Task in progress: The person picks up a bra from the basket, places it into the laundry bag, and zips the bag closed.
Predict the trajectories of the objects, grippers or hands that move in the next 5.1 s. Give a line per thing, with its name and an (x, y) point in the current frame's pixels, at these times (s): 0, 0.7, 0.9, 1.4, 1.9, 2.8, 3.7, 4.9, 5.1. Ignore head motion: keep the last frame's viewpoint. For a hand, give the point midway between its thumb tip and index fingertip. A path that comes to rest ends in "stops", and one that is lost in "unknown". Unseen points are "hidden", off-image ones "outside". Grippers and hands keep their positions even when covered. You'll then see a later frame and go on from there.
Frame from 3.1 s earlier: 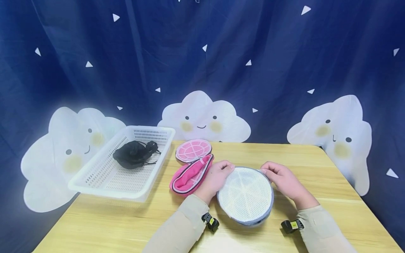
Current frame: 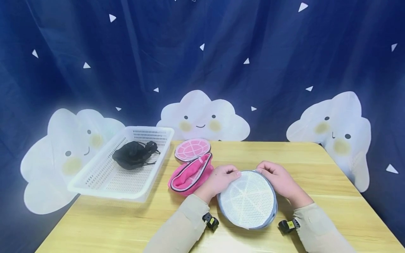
left hand: (240, 175) (238, 175) (237, 173) (241, 175) (246, 182) (244, 176) (237, 167) (239, 172) (235, 169)

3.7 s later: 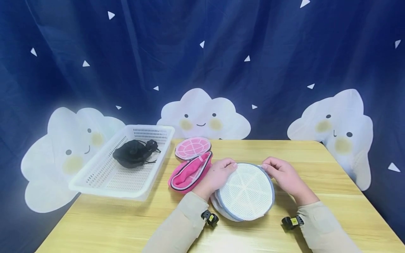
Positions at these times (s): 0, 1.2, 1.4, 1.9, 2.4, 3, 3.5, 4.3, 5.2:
white mesh laundry bag with gray trim: (244, 193) (245, 199) (243, 194) (245, 197) (247, 202) (244, 198) (242, 197) (242, 197) (250, 210)
left hand: (237, 166) (239, 171) (235, 168) (240, 170) (241, 175) (236, 170) (234, 169) (234, 171) (242, 181)
right hand: (263, 168) (258, 171) (260, 170) (260, 169) (258, 171) (259, 170) (259, 170) (259, 170) (255, 174)

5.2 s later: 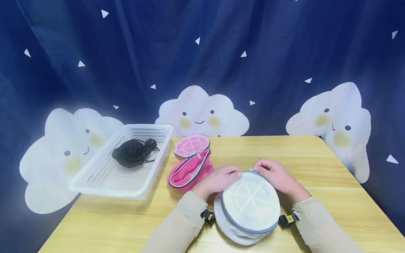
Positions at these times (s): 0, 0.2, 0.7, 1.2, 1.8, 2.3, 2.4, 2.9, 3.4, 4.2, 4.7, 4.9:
white mesh laundry bag with gray trim: (249, 206) (247, 204) (242, 196) (239, 189) (247, 190) (252, 200) (251, 201) (249, 202) (245, 196) (243, 192) (245, 192) (244, 186)
left hand: (241, 178) (239, 176) (232, 169) (228, 164) (231, 165) (240, 172) (240, 172) (237, 173) (232, 168) (231, 164) (232, 164) (229, 159)
right hand: (254, 170) (254, 169) (257, 167) (261, 164) (263, 161) (256, 164) (255, 165) (255, 166) (258, 165) (260, 164) stops

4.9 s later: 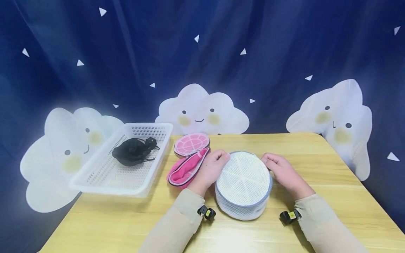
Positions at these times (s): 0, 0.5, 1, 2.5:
white mesh laundry bag with gray trim: (244, 184) (234, 170) (223, 152) hidden
left hand: (229, 157) (219, 147) (206, 129) unknown
right hand: (262, 164) (251, 158) (248, 147) unknown

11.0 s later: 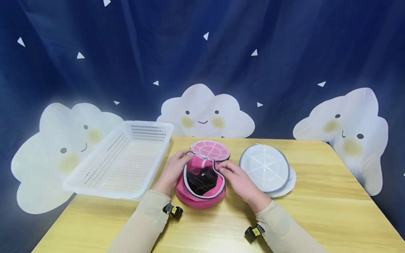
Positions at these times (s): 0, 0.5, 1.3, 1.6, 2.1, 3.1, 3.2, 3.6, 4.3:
pink mesh laundry bag: (202, 181) (203, 186) (206, 185) (206, 188) stops
black bra: (202, 181) (203, 186) (207, 189) (207, 193) (208, 195) (208, 198) (207, 197) (206, 199) hidden
left hand: (192, 153) (199, 160) (196, 156) (195, 153) (196, 156) stops
right hand: (217, 169) (218, 165) (221, 161) (219, 164) (219, 168) (226, 159) (226, 159) (226, 159) (221, 162)

